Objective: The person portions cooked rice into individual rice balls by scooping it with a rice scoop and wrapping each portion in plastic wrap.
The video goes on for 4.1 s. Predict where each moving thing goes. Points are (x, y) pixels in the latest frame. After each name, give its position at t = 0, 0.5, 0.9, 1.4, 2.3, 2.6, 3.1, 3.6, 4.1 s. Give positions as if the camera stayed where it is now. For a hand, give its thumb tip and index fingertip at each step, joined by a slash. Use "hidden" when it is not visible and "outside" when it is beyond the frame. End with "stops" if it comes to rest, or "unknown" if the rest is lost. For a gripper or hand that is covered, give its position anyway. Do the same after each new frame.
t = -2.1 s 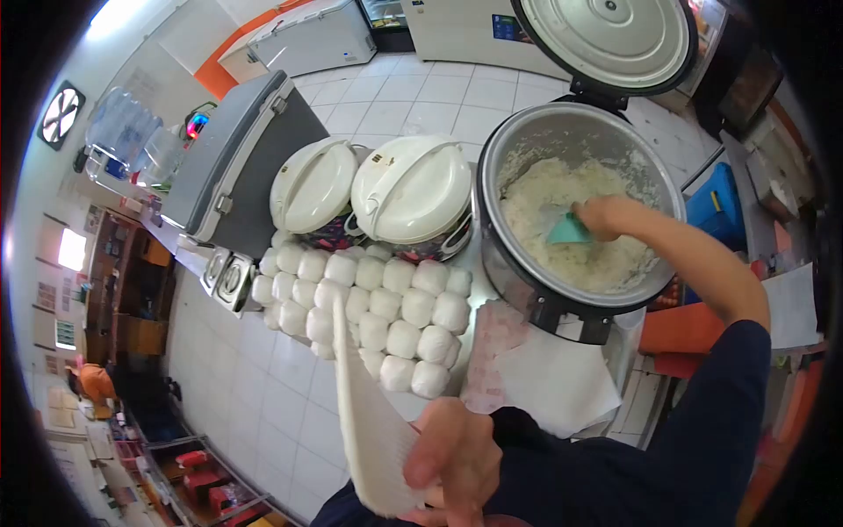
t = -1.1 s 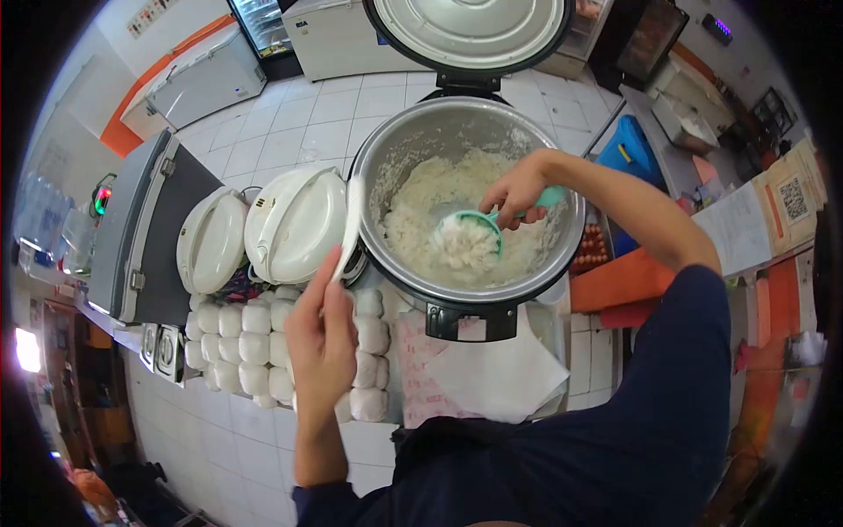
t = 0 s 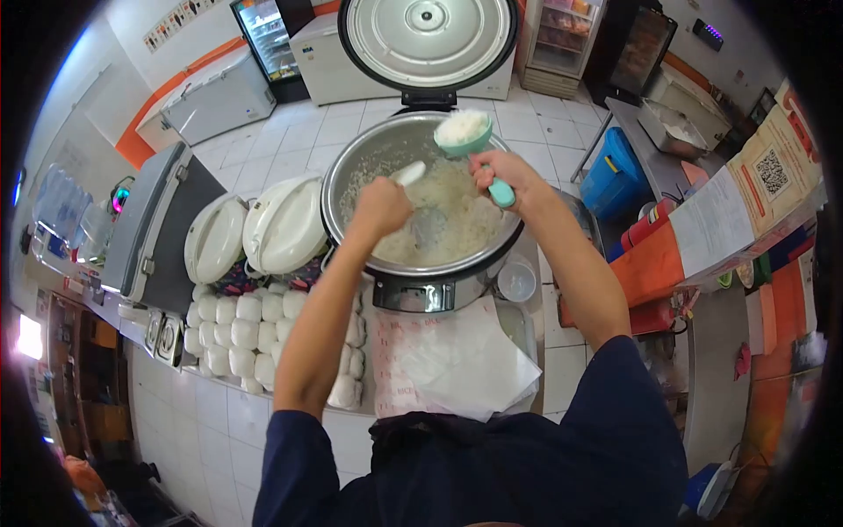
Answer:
teal rice scoop: (474, 150) (597, 303) (524, 366) (479, 335) (426, 215) stops
white rice paddle: (408, 175) (412, 220) stops
white rice wrapper sheet: (468, 362) (475, 358) (456, 365) (448, 374) (451, 373) (453, 380) (457, 365) (457, 352) (455, 363)
portion of cooked rice: (461, 128) (568, 281) (505, 353) (484, 361) (454, 373) (454, 373) hidden hidden hidden
left hand: (400, 187)/(392, 194) (473, 387)/(441, 361) (445, 394)/(416, 337) (449, 432)/(445, 415) (414, 412)/(414, 409) (430, 401)/(428, 395) (415, 356)/(411, 360) (423, 338)/(416, 325) (421, 348)/(415, 328)
right hand: (471, 160)/(475, 163) (598, 298)/(539, 307) (522, 374)/(502, 367) (475, 378)/(483, 355) (470, 418)/(473, 412) (476, 403)/(479, 402) (496, 364)/(497, 365) (487, 337)/(486, 325) (487, 358)/(486, 344)

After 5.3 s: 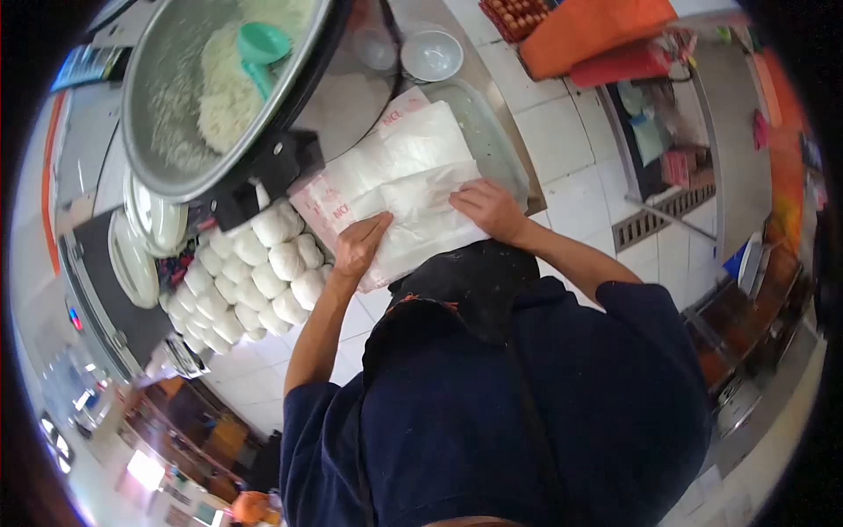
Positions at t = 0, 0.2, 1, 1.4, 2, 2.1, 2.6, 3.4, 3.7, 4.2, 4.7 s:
teal rice scoop: (261, 50) (261, 50) (261, 50) (261, 50) (261, 50) (261, 50) (261, 50) (234, 89) outside hidden (298, 11)
white rice paddle: (198, 104) (198, 104) (198, 104) (198, 104) (198, 104) (198, 104) (198, 104) (198, 104) (252, 63) (248, 47) (106, 100)
white rice wrapper sheet: (424, 204) (413, 190) (410, 200) (379, 288) (297, 379) (299, 377) (211, 258) hidden hidden hidden hidden
left hand: (384, 230)/(388, 216) (383, 218)/(380, 200) (391, 205)/(388, 179) (368, 292)/(363, 284) (309, 395)/(296, 372) (312, 392)/(296, 369) (220, 251)/(189, 253) (103, 165)/(101, 156) (265, 84)/(259, 87) (268, 77)/(245, 72) (118, 139)/(121, 142)
right hand: (465, 214)/(457, 199) (448, 188)/(451, 174) (435, 183)/(424, 172) (397, 300)/(370, 287) (303, 378)/(288, 356) (301, 373)/(276, 349) (184, 336)/(177, 318) (236, 60)/(228, 69) unknown

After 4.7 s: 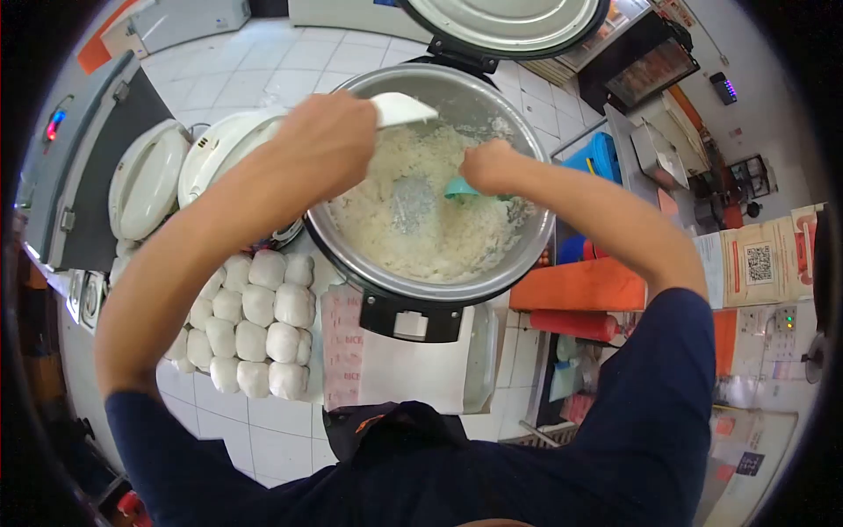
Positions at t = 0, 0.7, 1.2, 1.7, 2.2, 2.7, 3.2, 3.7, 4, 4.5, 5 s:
teal rice scoop: (464, 188) (435, 229) (468, 152) (465, 136) (474, 117) (561, 209) (436, 361) (514, 246) (437, 227) stops
white rice paddle: (398, 111) (283, 168) (490, 136) (471, 127) (513, 139) (448, 192) (396, 237) stops
portion of cooked rice: hidden (408, 244) (439, 117) (445, 116) (475, 107) (584, 220) (468, 328) (410, 374) stops
left hand: (351, 142)/(341, 141) (246, 227)/(256, 199) (472, 171)/(464, 170) (459, 140)/(449, 143) (477, 153)/(461, 161) (443, 205)/(411, 168) (384, 396)/(370, 361) (375, 415)/(379, 401) (375, 416)/(376, 406) (378, 407)/(380, 401) (382, 399)/(380, 390)
right hand: (486, 181)/(478, 169) (451, 231)/(424, 217) (472, 164)/(468, 167) (473, 166)/(471, 170) (490, 154)/(483, 146) (588, 279)/(567, 272) (457, 396)/(470, 378) (522, 318)/(549, 258) (432, 399)/(428, 381) (428, 411)/(430, 402) (432, 408)/(432, 402)

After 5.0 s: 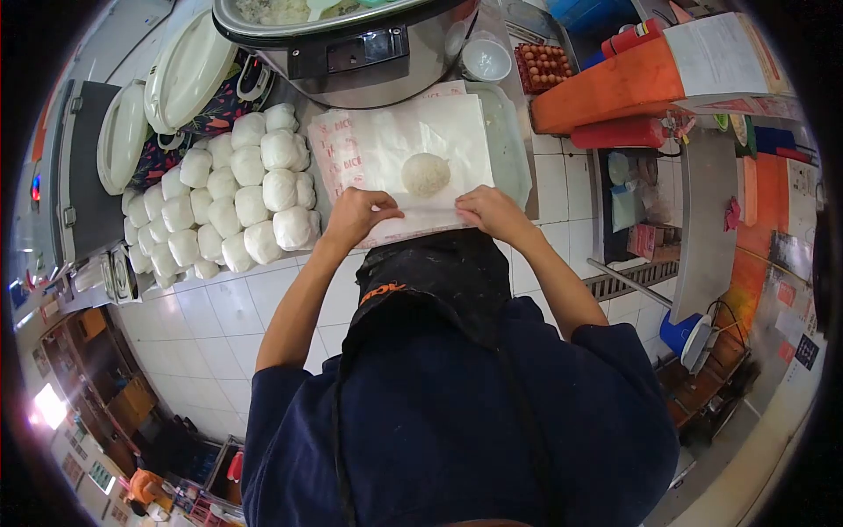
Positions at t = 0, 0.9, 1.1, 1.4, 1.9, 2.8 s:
white rice wrapper sheet: (424, 163) (427, 176) (423, 165) (426, 174) (423, 194) (441, 185)
left hand: (395, 213)/(393, 205) (379, 185)/(376, 191) (376, 153)/(355, 142) (380, 145)/(358, 145) (419, 230)/(433, 208) (384, 185)/(398, 168)
right hand: (462, 216)/(461, 210) (475, 179)/(480, 179) (466, 146)/(475, 132) (452, 137)/(447, 112) (441, 177)/(433, 169) (504, 167)/(496, 159)

